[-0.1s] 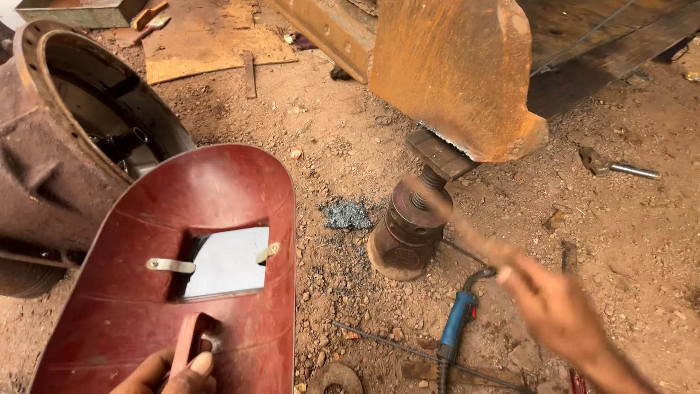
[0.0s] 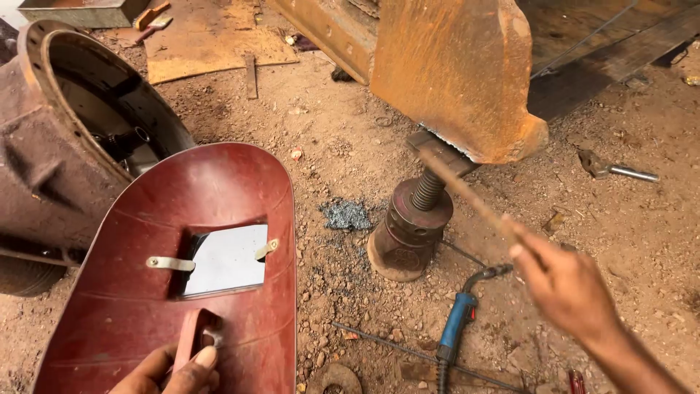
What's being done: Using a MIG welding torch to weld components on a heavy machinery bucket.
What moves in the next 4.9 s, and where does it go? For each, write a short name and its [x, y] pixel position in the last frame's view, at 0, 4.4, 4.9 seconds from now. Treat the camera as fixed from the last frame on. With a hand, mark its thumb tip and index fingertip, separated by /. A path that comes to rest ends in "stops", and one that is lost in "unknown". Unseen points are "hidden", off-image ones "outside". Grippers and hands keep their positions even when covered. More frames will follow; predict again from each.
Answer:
hammer with steel handle: [615, 169] [575, 181] [583, 196]
right hand: [513, 255]/[507, 227] [545, 195]/[568, 188] [560, 192]/[575, 191]

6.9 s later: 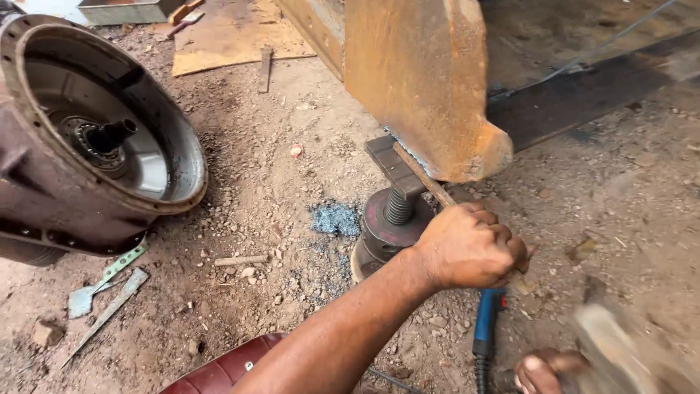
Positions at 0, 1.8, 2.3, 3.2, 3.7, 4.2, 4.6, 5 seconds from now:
rusty flat metal bar: [446, 200] [321, 210] [458, 206] [469, 208] [472, 197] [474, 202] [480, 204] [470, 205]
hammer with steel handle: [618, 361] hidden hidden [603, 350] [610, 343] [610, 354] [600, 362] [613, 379]
left hand: [525, 256]/[497, 254] [324, 206]/[334, 218] [454, 194]/[469, 215] [467, 195]/[482, 216] [471, 183]/[486, 207] [479, 191]/[490, 211] [479, 189]/[492, 211] [473, 191]/[485, 210]

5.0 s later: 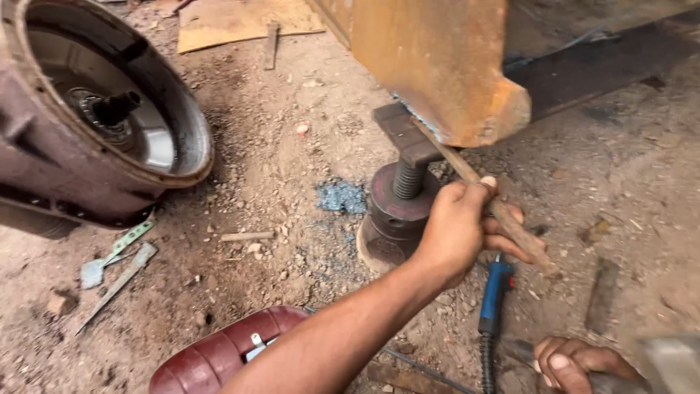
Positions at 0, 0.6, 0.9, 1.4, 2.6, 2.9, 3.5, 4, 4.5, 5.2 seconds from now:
rusty flat metal bar: [481, 190] [478, 195] [475, 189] [457, 181] [463, 187] [475, 190] [472, 190] [461, 181] [468, 185] [466, 189]
hammer with steel handle: [640, 378] [618, 340] [609, 334] [603, 343] outside outside stops
blue MIG welding torch: [497, 285] [497, 285] [497, 285] [497, 285] [497, 285] [499, 286] outside [539, 361] [383, 359] [363, 390]
left hand: [485, 175]/[498, 195] [480, 176]/[493, 192] [479, 174]/[492, 190] [465, 168]/[477, 182] [459, 167]/[482, 193] [459, 180]/[485, 214] [477, 195]/[508, 220] [470, 185]/[501, 209] [470, 191]/[506, 211] [474, 200]/[506, 216]
right hand: [547, 353]/[553, 358] [519, 338]/[530, 324] [517, 330]/[525, 336] [513, 332]/[512, 334] [597, 355]/[623, 339] [482, 302]/[517, 292] outside [611, 393]/[598, 360] [433, 381]/[487, 341] [401, 377]/[464, 371]

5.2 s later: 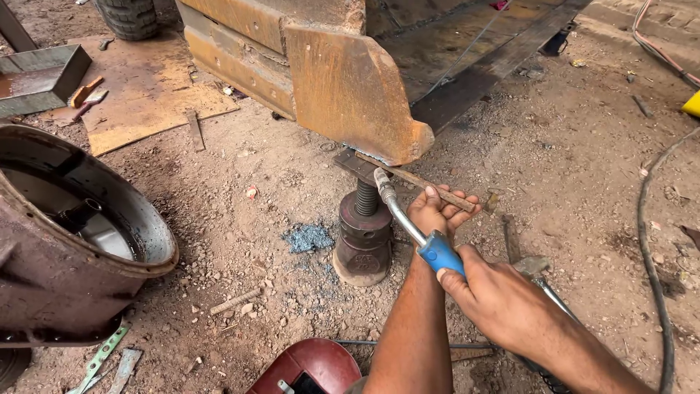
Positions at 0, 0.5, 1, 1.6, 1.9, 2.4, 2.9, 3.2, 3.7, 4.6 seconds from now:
blue MIG welding torch: [440, 254] [429, 257] [425, 259] [437, 257] [439, 255] [432, 261] [518, 245] [420, 276] [382, 261] [388, 258]
left hand: [426, 186]/[446, 190] [426, 187]/[446, 190] [425, 188]/[445, 191] [428, 186]/[445, 192] [425, 188]/[445, 192] [425, 187]/[444, 189] [437, 187]/[453, 192] [451, 188]/[460, 190] [444, 184]/[459, 189] [445, 185]/[459, 191]
right hand: [442, 271]/[466, 264] [436, 275]/[458, 268] [432, 278]/[456, 258] [428, 275]/[454, 255] [426, 280]/[452, 227] [431, 283]/[450, 243] [539, 254]/[535, 246] [493, 303]/[494, 252] [469, 292]/[477, 249] [454, 284]/[470, 250]

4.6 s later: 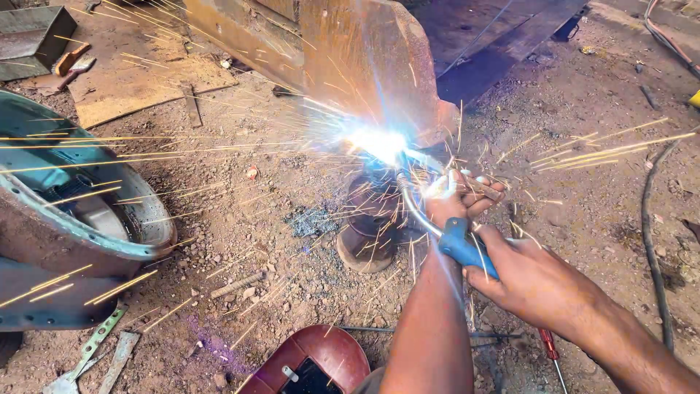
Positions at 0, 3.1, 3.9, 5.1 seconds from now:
red welding shield: [306, 364] [182, 225] [244, 195] [277, 182]
blue MIG welding torch: [463, 245] [573, 259] [474, 262] [456, 234]
left hand: [454, 169]/[469, 176] [205, 224]/[220, 261] [259, 216]/[276, 243] [279, 218]/[290, 217]
right hand: [467, 272]/[483, 237] [605, 272]/[598, 235] [470, 291]/[492, 246] [453, 261]/[476, 225]

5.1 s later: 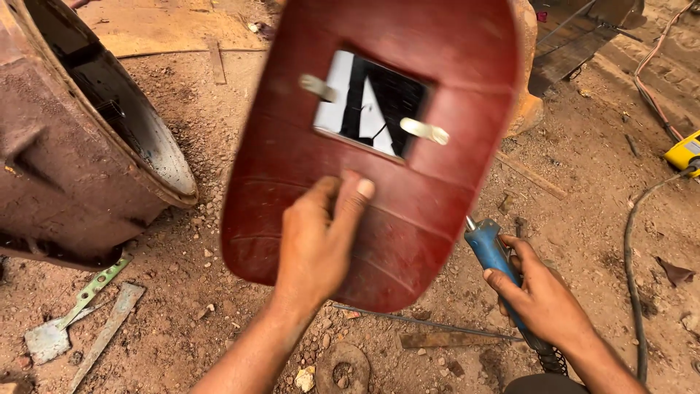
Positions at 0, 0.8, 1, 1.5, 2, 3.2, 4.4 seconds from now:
red welding shield: [370, 142] [479, 187] [481, 187] [470, 188] [468, 187] [362, 143] [462, 190]
left hand: [364, 181]/[356, 188] [433, 235]/[414, 229] [436, 234]/[415, 232] [429, 234]/[409, 243] [427, 232]/[409, 229] [357, 175]/[359, 202] [426, 233]/[401, 244]
right hand: [484, 272]/[506, 241] [495, 279]/[501, 253] [498, 298]/[505, 273] [497, 296]/[503, 270] [488, 280]/[495, 248] [478, 275]/[502, 242] [491, 288]/[487, 272]

